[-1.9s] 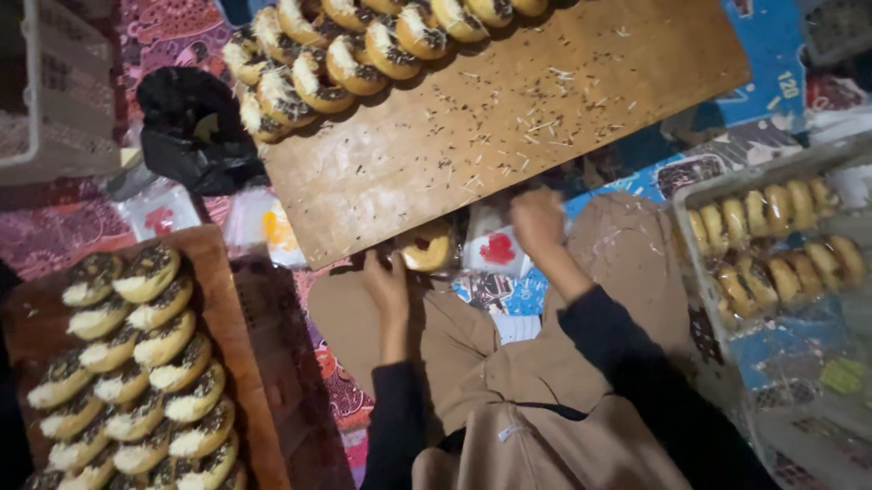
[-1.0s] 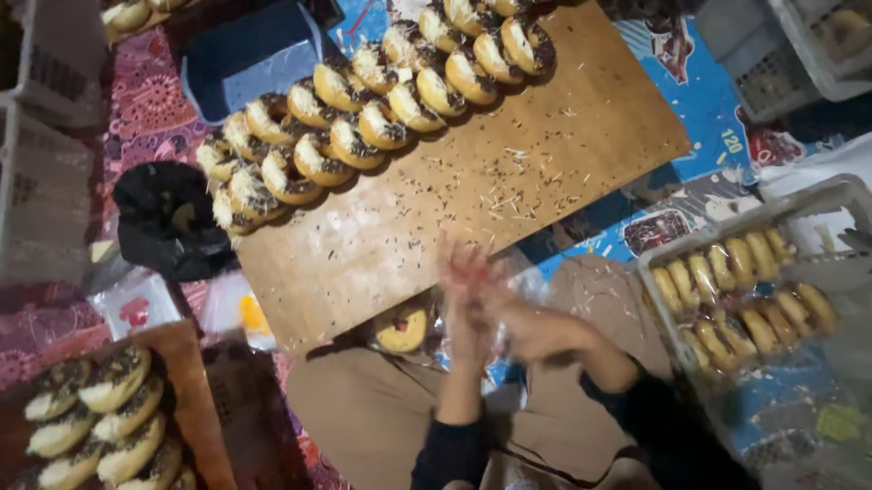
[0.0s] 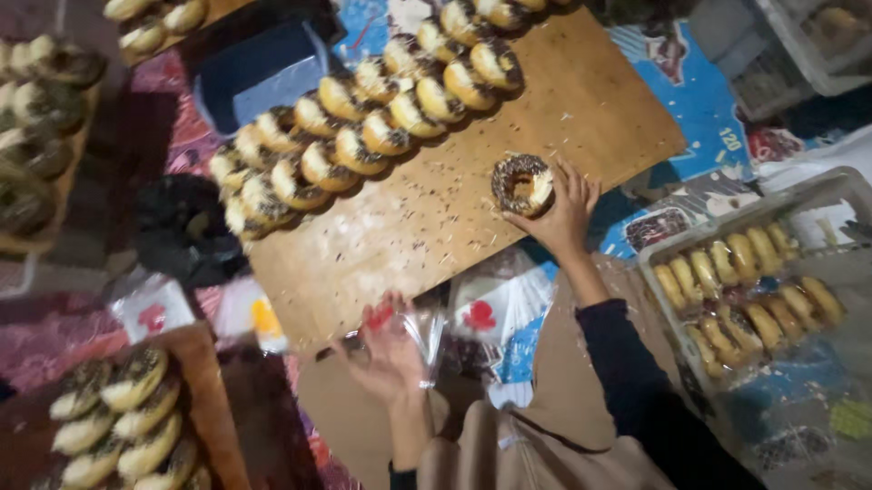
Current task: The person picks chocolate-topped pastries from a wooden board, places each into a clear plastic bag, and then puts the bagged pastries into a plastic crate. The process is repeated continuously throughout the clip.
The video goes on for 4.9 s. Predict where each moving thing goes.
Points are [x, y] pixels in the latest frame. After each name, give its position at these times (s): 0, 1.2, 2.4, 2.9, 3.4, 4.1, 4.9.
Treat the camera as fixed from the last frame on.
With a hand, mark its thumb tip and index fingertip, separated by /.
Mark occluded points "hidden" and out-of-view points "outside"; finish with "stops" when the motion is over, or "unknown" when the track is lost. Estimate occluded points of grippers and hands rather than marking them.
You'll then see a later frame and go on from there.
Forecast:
chocolate and cheese topped donut: [522, 185] [454, 364] [351, 408] [388, 360] [400, 342] [624, 428] [809, 401]
clear plastic bag with red logo: [399, 331] [454, 356] [355, 393] [390, 358] [401, 340] [619, 417] [806, 400]
stack of bagged donuts: [402, 336] [402, 336] [402, 336] [402, 336] [409, 323] [608, 475] [746, 406]
left hand: [328, 341]/[366, 306] [421, 365]/[407, 334] [304, 385]/[308, 385] [366, 375]/[356, 379] [401, 320]/[385, 310] outside/[587, 389] [629, 403]/[603, 334]
right hand: [504, 219]/[545, 166] [462, 382]/[458, 370] [383, 366]/[378, 354] [406, 359]/[423, 355] [404, 327]/[413, 319] outside/[677, 439] [745, 417]/[789, 388]

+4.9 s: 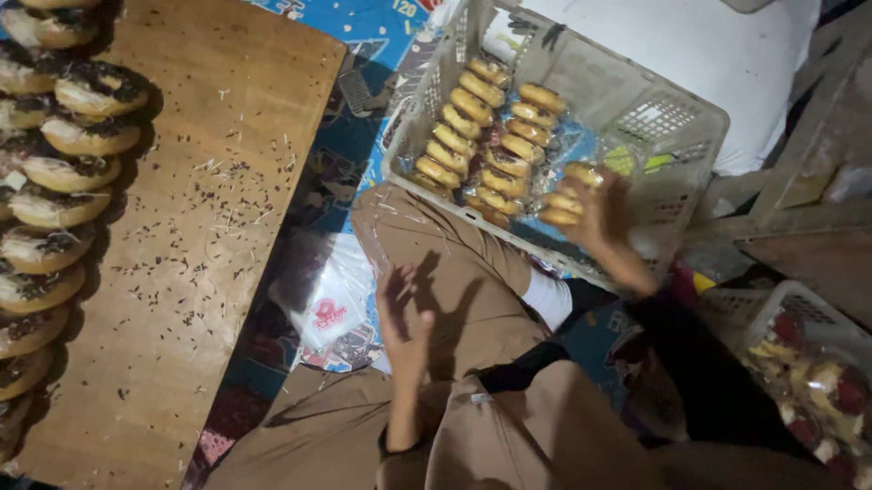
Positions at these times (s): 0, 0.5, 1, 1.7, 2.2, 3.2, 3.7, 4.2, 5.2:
chocolate and cheese topped donut: [583, 177] [575, 182] [568, 186] stops
chocolate and cheese topped donut: [101, 88] [101, 88] [101, 88] [101, 88] [62, 88] [171, 312] [217, 460] [214, 473] outside
clear plastic bag with red logo: [583, 177] [575, 182] [568, 186] stops
clear plastic bag with red logo: [324, 309] [324, 309] [325, 319] [310, 275] [171, 478] [168, 461] [203, 476] [208, 486] outside
stack of bagged donuts: [564, 207] [537, 209] [559, 209] stops
left hand: [436, 313]/[388, 269] [287, 455]/[283, 442] [305, 361]/[296, 357] [345, 308]/[320, 290] outside outside/[156, 444] outside/[141, 454] [221, 488]/[187, 428] outside
right hand: [555, 225]/[563, 181] [496, 197]/[493, 181] [327, 299]/[330, 286] [318, 313]/[285, 314] [37, 127]/[61, 61] [207, 339]/[168, 270] [254, 479]/[193, 423] [262, 436]/[239, 429] outside

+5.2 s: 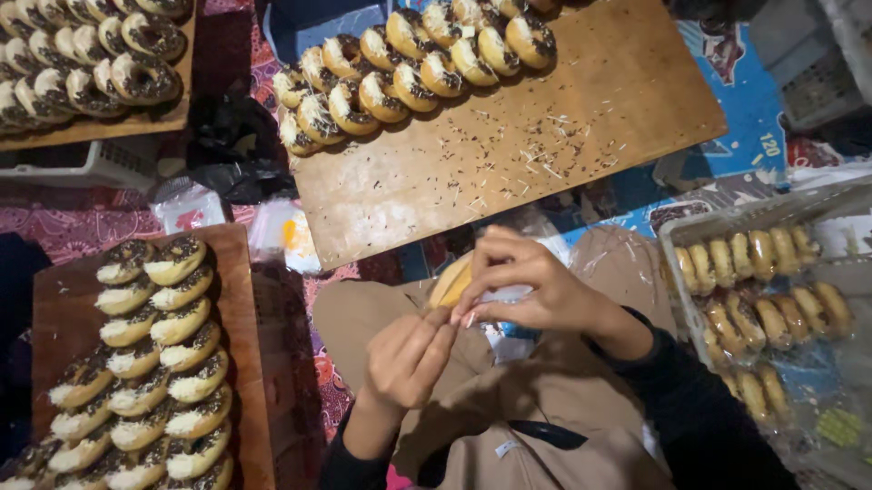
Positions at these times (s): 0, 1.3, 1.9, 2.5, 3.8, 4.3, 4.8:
chocolate and cheese topped donut: [454, 283] [412, 269] [428, 263] stops
chocolate and cheese topped donut: [531, 41] [531, 41] [531, 41] [531, 41] [488, 170] [456, 251] [427, 239]
clear plastic bag with red logo: [456, 290] [412, 270] [428, 263] stops
clear plastic bag with red logo: hidden [496, 262] [501, 258] [398, 222] [383, 233] [424, 238] [416, 243]
left hand: [451, 326]/[448, 313] [391, 281]/[388, 288] [505, 255]/[506, 261] [383, 207]/[387, 205] [351, 237]/[376, 223] [396, 245]/[409, 215] [418, 262]/[439, 211]
right hand: [472, 319]/[464, 303] [500, 259]/[501, 249] [520, 274]/[511, 264] [470, 179]/[472, 167] [482, 195]/[506, 153] [456, 275]/[470, 227] [468, 251]/[458, 230]

